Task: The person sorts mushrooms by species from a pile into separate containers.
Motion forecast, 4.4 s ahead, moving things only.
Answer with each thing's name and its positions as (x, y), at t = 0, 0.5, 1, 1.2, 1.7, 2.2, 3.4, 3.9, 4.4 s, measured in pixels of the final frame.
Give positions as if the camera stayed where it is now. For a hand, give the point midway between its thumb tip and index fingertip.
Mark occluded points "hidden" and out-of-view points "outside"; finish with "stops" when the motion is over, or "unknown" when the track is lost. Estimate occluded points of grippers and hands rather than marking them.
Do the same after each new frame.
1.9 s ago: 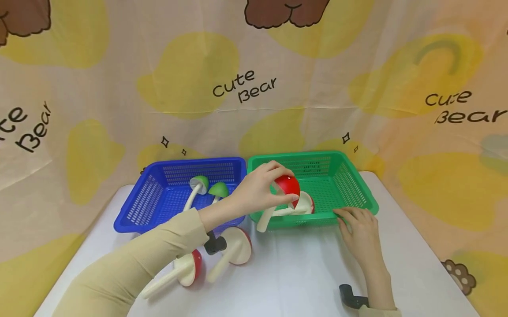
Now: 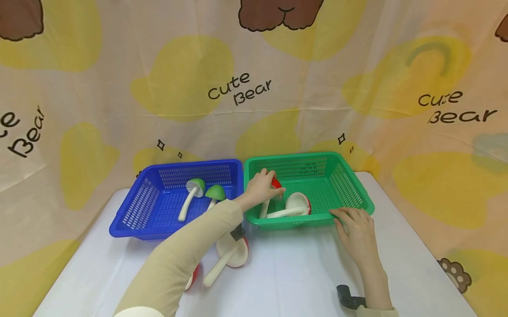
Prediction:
left hand: (278, 185) (274, 187) (269, 186) (269, 189) (267, 203) (259, 218) (232, 254) (222, 259) (222, 262)

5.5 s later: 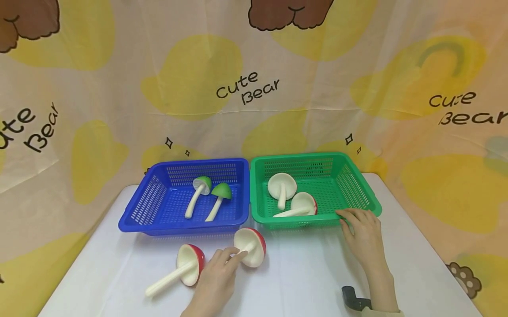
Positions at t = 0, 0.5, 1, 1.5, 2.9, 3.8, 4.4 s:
red-capped toy mushroom: (247, 250) (257, 244) (267, 236) (283, 218) (334, 179) (336, 192) (343, 203)
left hand: (237, 261) (247, 256) (256, 249) (273, 229) (328, 183) (332, 193) (335, 199)

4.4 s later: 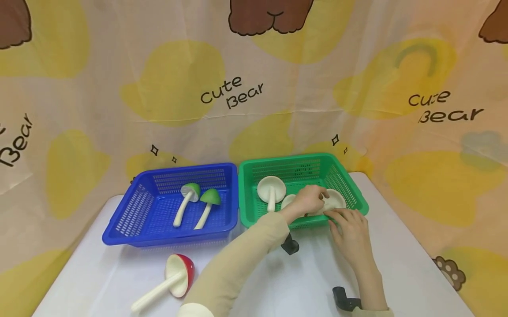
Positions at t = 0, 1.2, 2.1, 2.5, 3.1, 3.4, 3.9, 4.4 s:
left hand: (323, 200) (303, 209) (259, 239) (241, 250) (200, 262) (187, 265) (169, 275) (162, 285)

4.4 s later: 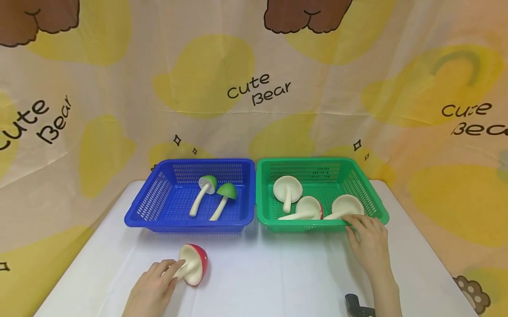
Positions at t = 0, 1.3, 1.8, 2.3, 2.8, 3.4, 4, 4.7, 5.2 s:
red-capped toy mushroom: (187, 268) (216, 259) (248, 252) (275, 238) (298, 219) (324, 191) (331, 178) (328, 175) (326, 181)
left hand: (178, 272) (203, 267) (234, 258) (259, 246) (283, 227) (312, 197) (324, 180) stops

